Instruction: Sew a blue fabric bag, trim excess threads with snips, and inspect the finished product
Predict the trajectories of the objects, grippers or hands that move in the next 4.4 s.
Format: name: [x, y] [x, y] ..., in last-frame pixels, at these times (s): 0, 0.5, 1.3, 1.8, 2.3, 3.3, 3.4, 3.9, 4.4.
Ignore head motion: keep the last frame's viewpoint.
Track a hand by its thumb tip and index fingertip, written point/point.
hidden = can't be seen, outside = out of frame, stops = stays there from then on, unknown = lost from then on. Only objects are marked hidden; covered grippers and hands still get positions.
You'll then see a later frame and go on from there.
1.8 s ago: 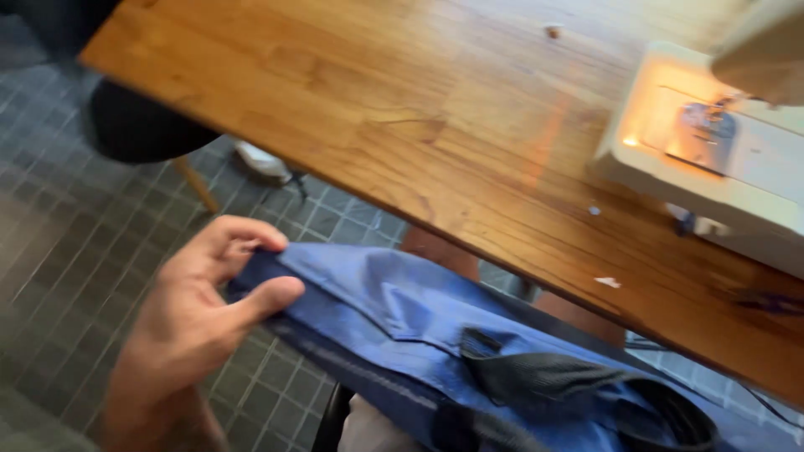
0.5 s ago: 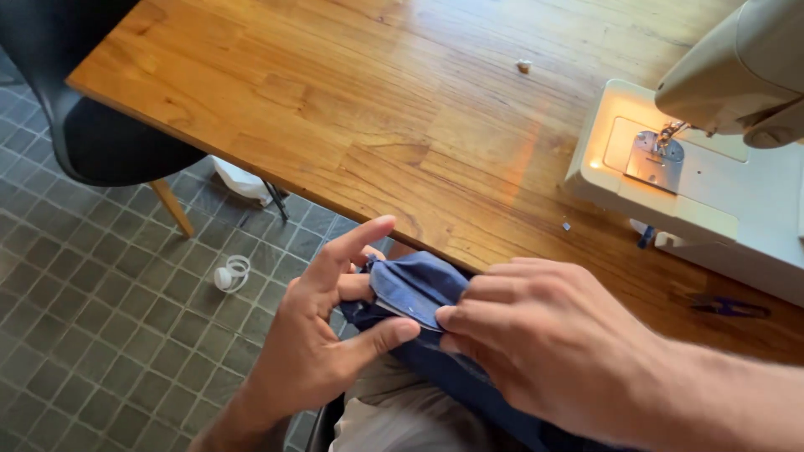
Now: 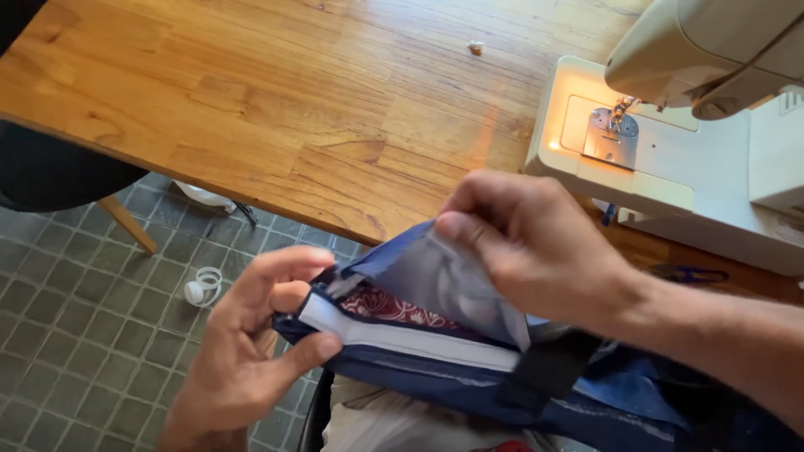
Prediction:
blue fabric bag with black handles: [515, 358] [484, 350] [405, 330] [361, 330] [365, 340] [354, 330] [343, 332] [355, 320] [352, 314]
left hand: [340, 340]/[325, 265] [331, 286]/[301, 235] [316, 279]/[338, 278] [295, 284]/[256, 171] [308, 267]/[272, 173] [290, 305]/[230, 164] [261, 328]/[170, 174] [282, 296]/[230, 244] [264, 279]/[269, 279]
right hand: [436, 226]/[450, 246] [458, 296]/[462, 298] [418, 349]/[382, 306] [359, 339]/[323, 287] [327, 292]/[306, 266] [311, 288]/[278, 228] [311, 281]/[280, 238] [288, 262]/[291, 254] [268, 251]/[289, 254]

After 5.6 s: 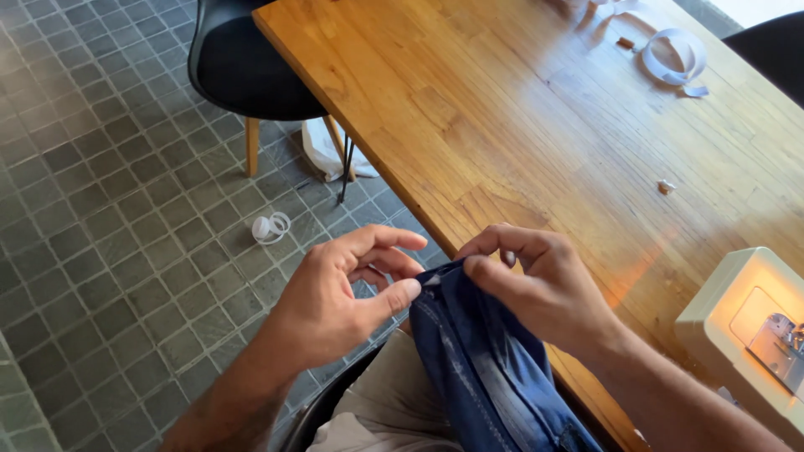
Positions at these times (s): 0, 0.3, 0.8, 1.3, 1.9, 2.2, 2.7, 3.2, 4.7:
blue fabric bag with black handles: [490, 367] [485, 376] [488, 386] [494, 379] [491, 376] [489, 381] [489, 383] [489, 387] [478, 372]
left hand: [418, 286]/[426, 246] [414, 288]/[418, 251] [428, 281]/[432, 241] [425, 270]/[446, 244] [408, 254]/[416, 252] [423, 277]/[424, 276] [429, 287]/[428, 276] [427, 278]/[416, 288] [447, 251]/[454, 251]
right hand: [468, 260]/[458, 266] [446, 287]/[433, 276] [432, 312]/[476, 270] [455, 255]/[445, 262] [490, 240]/[477, 242] [451, 254]/[490, 285] [452, 269]/[456, 281] [450, 275]/[452, 267] [453, 349]/[454, 302]

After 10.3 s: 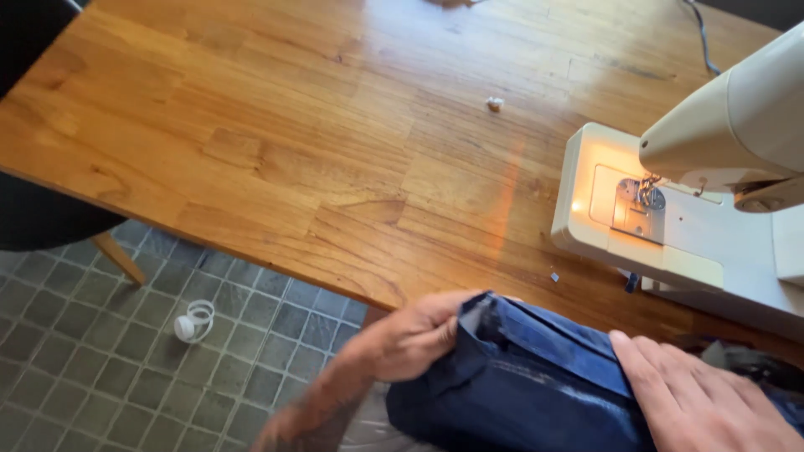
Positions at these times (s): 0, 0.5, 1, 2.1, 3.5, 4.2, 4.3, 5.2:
blue fabric bag with black handles: [553, 387] [86, 389] hidden [382, 146] [395, 103] [364, 118] [357, 119] [397, 136]
left hand: [465, 323]/[509, 311] [38, 396]/[55, 365] unknown

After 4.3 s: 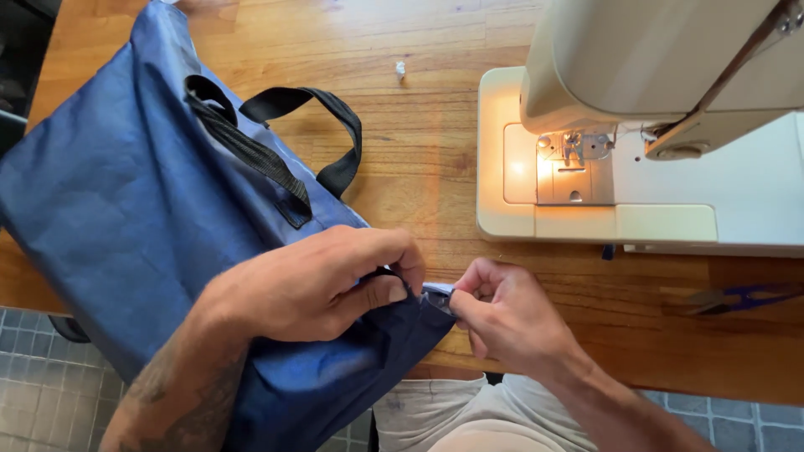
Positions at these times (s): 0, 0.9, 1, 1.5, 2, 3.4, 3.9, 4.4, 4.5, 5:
blue fabric bag with black handles: [188, 226] [223, 236] [219, 241] [218, 253] [217, 254] [219, 253] [243, 258] [243, 296] [246, 300] [224, 312]
left hand: [403, 298]/[414, 291] [435, 322]/[446, 269] [434, 324]/[443, 269] [432, 328]/[438, 268] [433, 324]/[451, 270] [462, 318]/[429, 328] [482, 326]/[498, 318] [500, 316]/[490, 298] [513, 311]/[493, 298] [461, 274]/[449, 272]
right hand: [454, 303]/[458, 310] [449, 345]/[446, 325] [447, 344]/[447, 320] [447, 336]/[446, 316] [454, 339]/[459, 302] [474, 333]/[475, 317] [502, 329]/[502, 321] [513, 298]/[493, 274] [515, 288]/[486, 267] [414, 309]/[413, 264]

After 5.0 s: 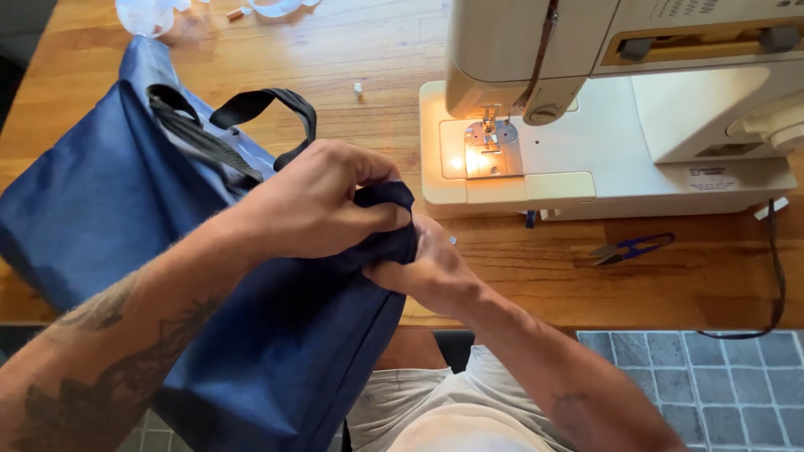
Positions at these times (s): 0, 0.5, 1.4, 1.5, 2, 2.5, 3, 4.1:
blue fabric bag with black handles: [207, 264] [285, 296] [340, 245] [347, 241] [340, 244] [343, 248] [351, 248] [323, 274]
left hand: [403, 215]/[395, 217] [474, 196]/[469, 194] [501, 219]/[497, 223] [502, 222]/[498, 225] [501, 226]/[484, 225] [502, 219]/[480, 215] [501, 221]/[486, 219] [503, 217]/[466, 208]
right hand: [373, 273]/[370, 235] [461, 232]/[456, 201] [523, 227]/[519, 231] [522, 226]/[521, 232] [518, 226]/[511, 224] [521, 219]/[521, 206] [511, 230]/[512, 213] [514, 224]/[533, 205]

